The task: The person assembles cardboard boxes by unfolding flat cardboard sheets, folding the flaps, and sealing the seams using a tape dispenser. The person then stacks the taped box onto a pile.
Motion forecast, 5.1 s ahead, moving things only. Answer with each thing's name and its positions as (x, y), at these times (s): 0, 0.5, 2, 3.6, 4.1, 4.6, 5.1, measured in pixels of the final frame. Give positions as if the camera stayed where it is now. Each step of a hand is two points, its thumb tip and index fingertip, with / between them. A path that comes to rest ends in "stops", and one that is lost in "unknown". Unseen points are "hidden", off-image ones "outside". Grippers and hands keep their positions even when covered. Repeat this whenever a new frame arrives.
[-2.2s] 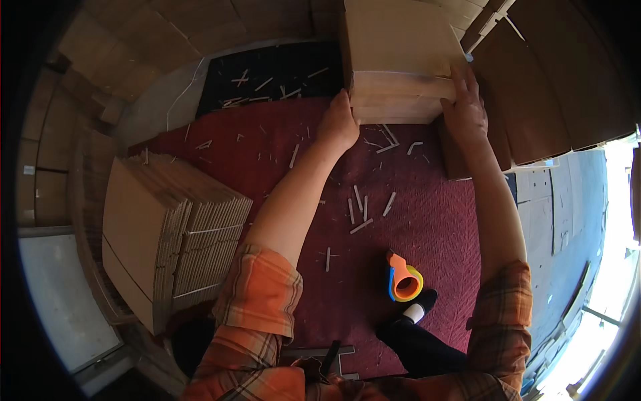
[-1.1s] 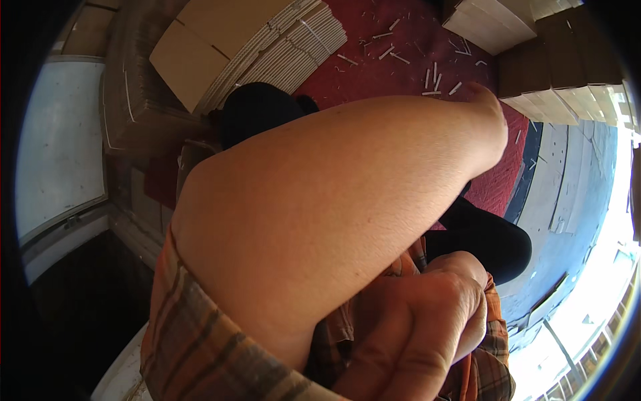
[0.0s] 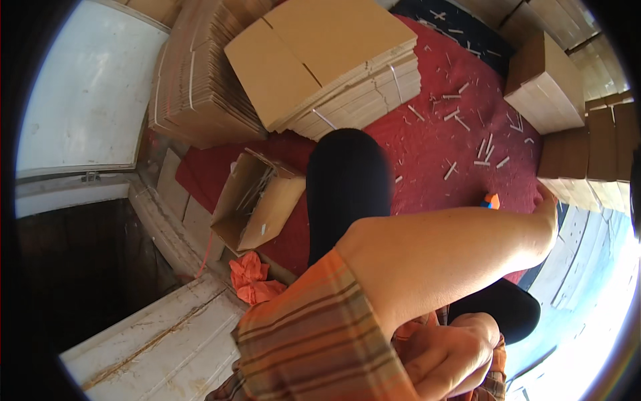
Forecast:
foldable brown cardboard box: (314, 55) (314, 55) outside (474, 188) (483, 188) (480, 188) (477, 184)
right hand: (422, 399)/outside (399, 376)/(360, 391) (466, 229)/(465, 219) (451, 217)/(478, 197) (504, 212)/(522, 199) (504, 202)/(518, 192) (504, 204)/(517, 193)

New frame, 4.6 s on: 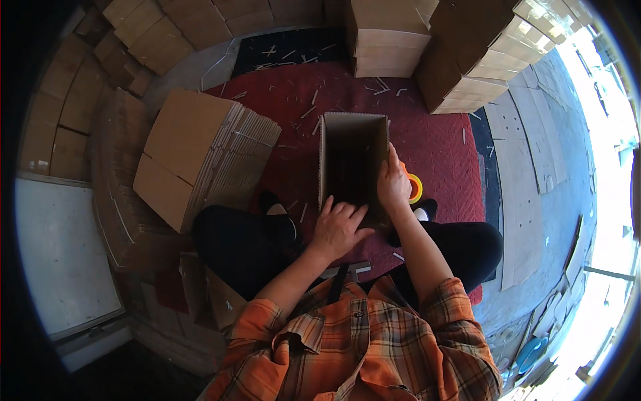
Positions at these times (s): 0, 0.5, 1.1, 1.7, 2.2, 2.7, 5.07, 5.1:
orange and blue tape dispenser: (412, 185) (412, 185) (412, 185) (412, 185) (412, 185) (412, 185) (348, 145) (347, 146)
left hand: (372, 230)/(364, 208) (365, 204)/(352, 207) (360, 197)/(351, 199) (344, 181)/(343, 153) (340, 183)/(345, 154) (350, 188)/(352, 167) (361, 191)/(356, 173) (362, 190)/(356, 173)
right hand: (384, 162)/(393, 143) (385, 163)/(393, 144) (353, 143)/(343, 114) (355, 169)/(349, 158) (369, 157)/(382, 143) (361, 167)/(370, 147) (353, 140)/(363, 146) (352, 142)/(362, 147)

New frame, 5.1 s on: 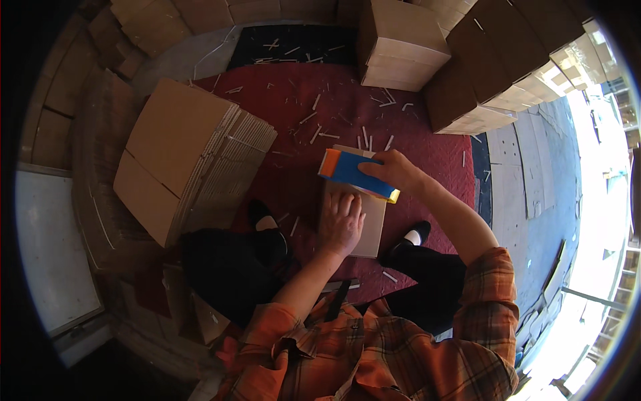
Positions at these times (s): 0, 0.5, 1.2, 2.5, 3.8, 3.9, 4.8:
orange and blue tape dispenser: (359, 175) (359, 176) (362, 177) (368, 175) (366, 173) (364, 174) (392, 179)
left hand: (363, 215)/(359, 197) (304, 161)/(328, 177) (321, 157)/(335, 167) (315, 163)/(319, 169) (374, 229)/(359, 196) (375, 230)/(358, 195) (377, 222)/(359, 192)
right hand: (361, 167)/(369, 171) (361, 166)/(371, 167) (365, 169)/(374, 167) (367, 170)/(380, 168) (359, 166)/(375, 164) (356, 165)/(372, 166) (401, 171)/(398, 171)

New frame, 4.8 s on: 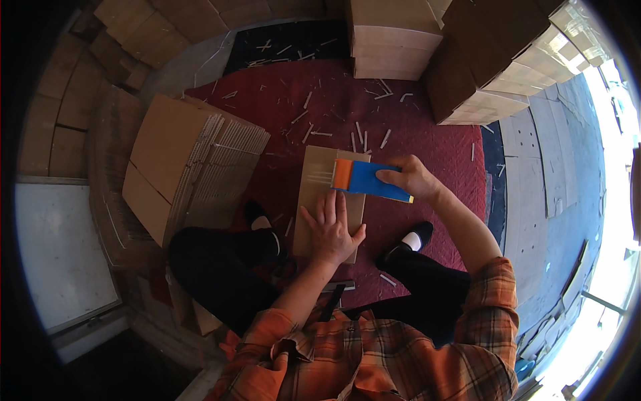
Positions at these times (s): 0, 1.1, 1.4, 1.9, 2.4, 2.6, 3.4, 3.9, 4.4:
orange and blue tape dispenser: (371, 180) (399, 189) (397, 184) (404, 200) (385, 252) (374, 254) (353, 245) (352, 236) (354, 234)
left hand: (362, 225)/(340, 194) (360, 225)/(340, 191) (360, 224)/(339, 192) (363, 220)/(340, 189) (317, 225)/(343, 223) (301, 233)/(333, 228) (284, 211)/(288, 212) (295, 208)/(297, 211) (296, 211)/(309, 208)
right hand: (379, 172)/(381, 171) (398, 186)/(407, 183) (390, 175)/(401, 172) (400, 196)/(413, 193) (400, 253)/(402, 247) (385, 255)/(391, 245) (353, 242)/(368, 233) (347, 233)/(367, 229) (349, 231)/(369, 225)

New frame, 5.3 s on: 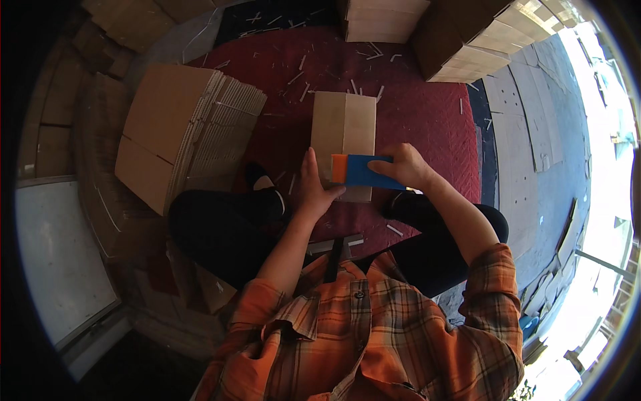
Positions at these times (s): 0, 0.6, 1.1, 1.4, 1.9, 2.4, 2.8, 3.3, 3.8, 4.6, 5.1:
orange and blue tape dispenser: (370, 171) (429, 179) (399, 175) (399, 173) (400, 178) (397, 147) (367, 99) (375, 93) (354, 77) (318, 46) (287, 64)
left hand: (342, 190)/(310, 146) (338, 189)/(308, 146) (338, 190)/(307, 146) (339, 189)/(308, 145) (337, 188)/(302, 148) (329, 149)/(312, 141) (351, 177)/(343, 174) (350, 180)/(348, 186) (421, 268)/(433, 243) (384, 333)/(429, 318) (386, 315)/(435, 301)
right hand: (372, 163)/(380, 163) (434, 174)/(439, 174) (398, 172)/(407, 169) (393, 162)/(401, 158) (372, 173)/(376, 173) (381, 142)/(394, 142) (355, 118)/(362, 109) (361, 108)/(373, 100) (340, 99)/(340, 94) (269, 183)/(267, 171) (262, 160)/(258, 147)

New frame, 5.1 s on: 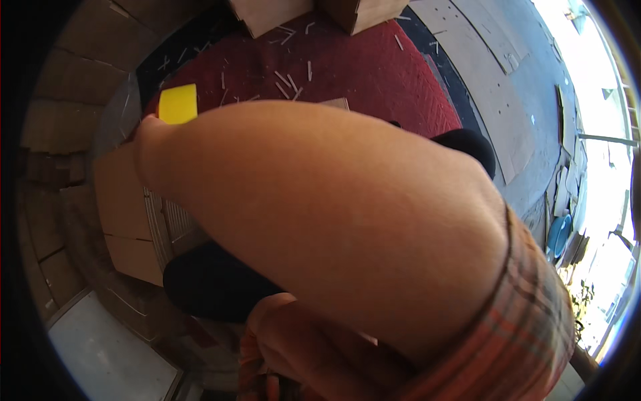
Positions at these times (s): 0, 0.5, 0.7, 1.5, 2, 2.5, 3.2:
foldable brown cardboard box: (330, 105) (330, 105) (330, 105) (330, 105) (330, 105) (330, 105) (271, 148)
orange and blue tape dispenser: (176, 107) (191, 140) (233, 145) (299, 159) (306, 144) (298, 140) (292, 143)
left hand: (363, 333)/(418, 299) (289, 301)/(317, 274) (199, 211)/(224, 210) (251, 163)/(267, 155) (211, 163)/(215, 162) (218, 157)/(222, 156) (252, 169)/(258, 167)
right hand: (201, 209)/(194, 197) (184, 184)/(175, 163) (223, 148)/(239, 125) (302, 153)/(312, 145) (303, 137)/(320, 130) (287, 135)/(313, 125) (282, 139)/(309, 130)

